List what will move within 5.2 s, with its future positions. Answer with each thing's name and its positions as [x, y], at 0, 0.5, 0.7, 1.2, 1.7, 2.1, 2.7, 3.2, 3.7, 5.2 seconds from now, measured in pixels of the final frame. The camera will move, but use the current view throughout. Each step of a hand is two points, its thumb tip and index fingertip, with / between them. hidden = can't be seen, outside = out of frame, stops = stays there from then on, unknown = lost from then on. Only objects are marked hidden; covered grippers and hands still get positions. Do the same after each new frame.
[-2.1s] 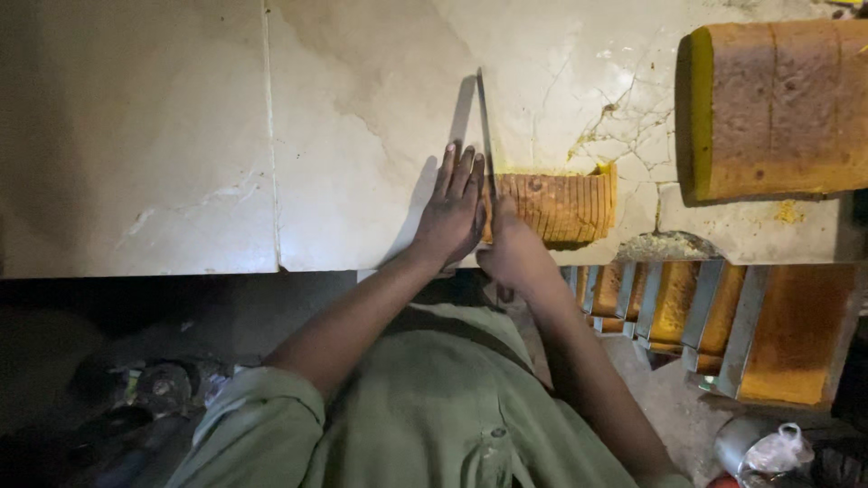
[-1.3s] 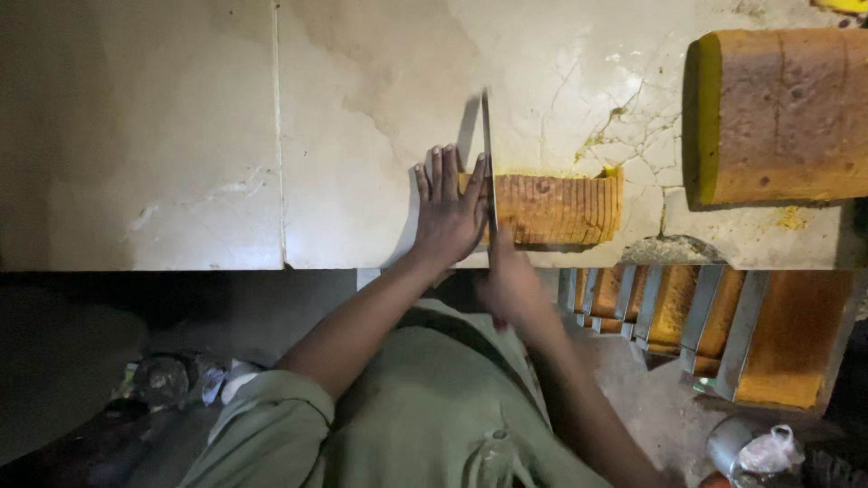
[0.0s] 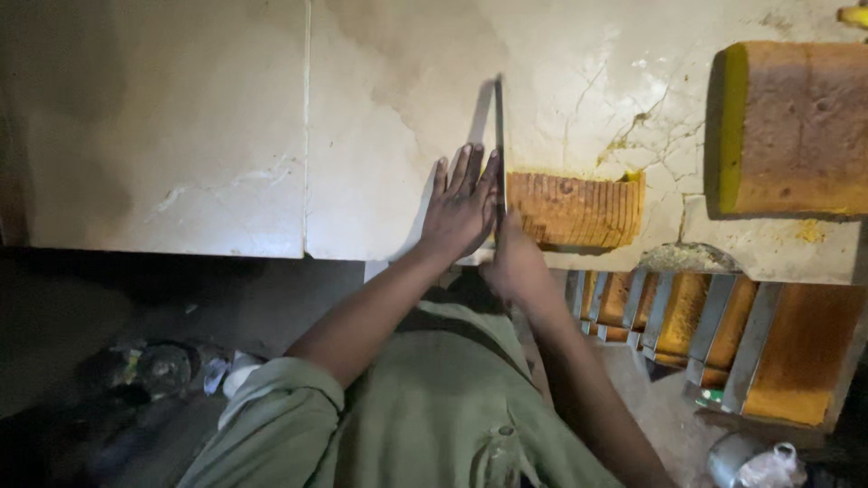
long knife: [502, 160] [498, 176] [495, 150] [486, 203] [637, 157] [610, 140] outside outside [698, 287] [655, 213]
narrow yellow cake loaf with brown crust: [562, 209] [562, 209] [562, 209] [562, 209] [549, 206] [518, 183] outside outside stops
narrow yellow cake loaf with brown crust: [772, 129] [772, 129] [772, 129] [772, 129] [772, 129] [772, 129] [772, 129] [772, 129] [772, 129] [547, 203]
left hand: [492, 198]/[491, 151] [489, 197]/[488, 151] [487, 197]/[487, 151] [484, 201]/[478, 154] [446, 239]/[451, 210] [454, 216]/[437, 177] [329, 112]/[307, 88] [338, 115]/[311, 78] [573, 261]/[569, 210] [588, 231]/[587, 201]
right hand: [492, 267]/[509, 236] [482, 281]/[506, 243] [481, 257]/[501, 220] [478, 286]/[491, 257] [623, 257]/[630, 242] [594, 210]/[604, 198] outside [674, 3]/[684, 7] [659, 337]/[662, 330] [639, 278]/[635, 282]

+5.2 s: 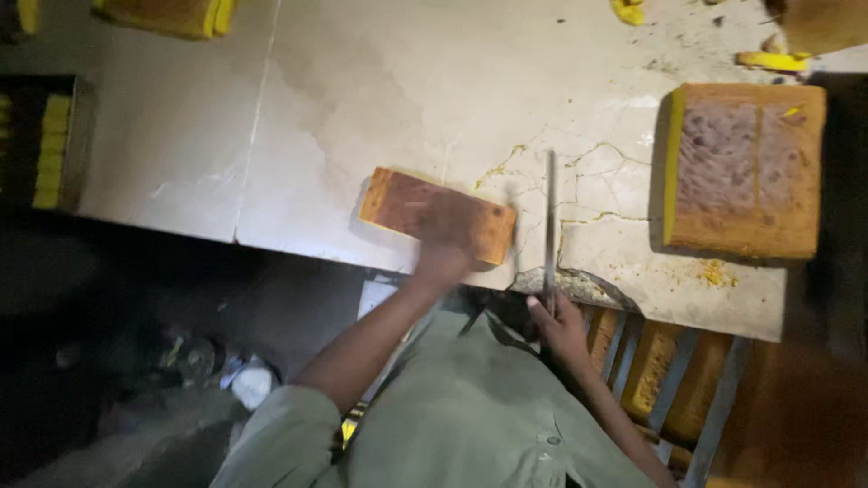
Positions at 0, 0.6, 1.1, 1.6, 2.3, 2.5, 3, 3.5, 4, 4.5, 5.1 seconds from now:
long knife: [551, 237] [493, 261] [487, 214] [489, 241] [480, 236] [477, 193] [484, 229] [474, 285] [466, 246] [472, 195] [468, 199]
narrow yellow cake loaf with brown crust: [438, 217] [401, 227] [401, 232] [395, 227] stops
left hand: [476, 246]/[469, 217] [459, 268]/[475, 201] [468, 242]/[471, 201] [466, 263]/[475, 230] [435, 222]/[437, 186] [459, 234]/[464, 195] [460, 235]/[462, 198] [456, 236]/[457, 196] [452, 234]/[454, 191] [448, 226]/[448, 185] [446, 225]/[446, 185]
right hand: [531, 299]/[532, 305] [480, 339]/[498, 317] [476, 294]/[492, 279] [469, 318]/[489, 306] [474, 327]/[490, 293] [468, 281]/[483, 259] [469, 320]/[486, 289] [450, 375]/[478, 329] [447, 335]/[469, 299] [449, 287]/[477, 255] [446, 291]/[468, 262]

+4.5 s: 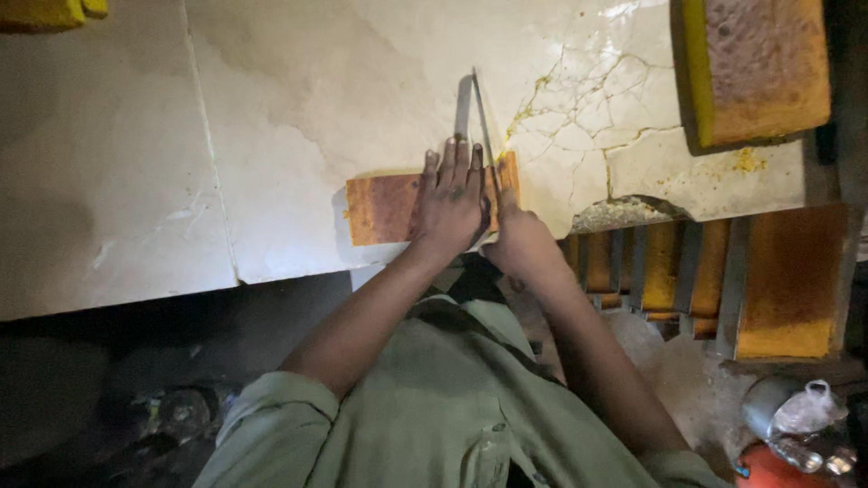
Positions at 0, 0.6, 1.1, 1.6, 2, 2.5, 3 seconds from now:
long knife: [488, 146] [485, 152] [486, 198] [498, 243] [465, 149] [467, 158] [474, 209]
left hand: [487, 189]/[475, 143] [481, 188]/[469, 143] [478, 194]/[465, 148] [472, 195]/[459, 150] [466, 191]/[452, 146] [462, 192]/[449, 146] [461, 196]/[444, 151]
right hand: [492, 251]/[511, 210] [490, 256]/[504, 220] [507, 294]/[513, 255] [509, 334]/[522, 293] [477, 259]/[491, 221] [476, 263]/[493, 215] [479, 306]/[495, 258]

